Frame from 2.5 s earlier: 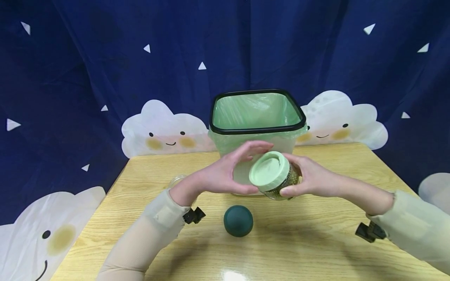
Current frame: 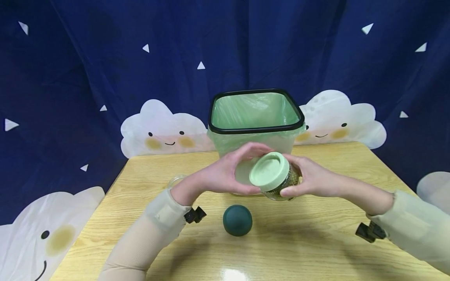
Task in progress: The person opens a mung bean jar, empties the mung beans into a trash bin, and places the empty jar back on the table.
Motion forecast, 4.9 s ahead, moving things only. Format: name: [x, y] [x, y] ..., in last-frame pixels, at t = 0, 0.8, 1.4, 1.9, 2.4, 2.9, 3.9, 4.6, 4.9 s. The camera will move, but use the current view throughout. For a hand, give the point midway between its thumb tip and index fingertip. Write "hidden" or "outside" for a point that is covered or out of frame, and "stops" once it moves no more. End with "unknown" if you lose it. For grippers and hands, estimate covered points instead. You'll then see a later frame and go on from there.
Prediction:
clear jar of mung beans: [283, 181] [283, 180] [282, 180] [281, 178] [281, 176] [281, 175] [281, 175] [284, 173] [288, 164]
light green jar lid: [269, 172] [269, 171] [267, 168] [250, 167] [216, 181] [209, 204] [206, 217] stops
left hand: [268, 171] [268, 169] [266, 169] [248, 169] [217, 184] [211, 207] [208, 221] [216, 194] [212, 168]
right hand: [276, 176] [275, 177] [276, 176] [277, 176] [279, 176] [279, 174] [278, 176] [281, 172] [287, 164]

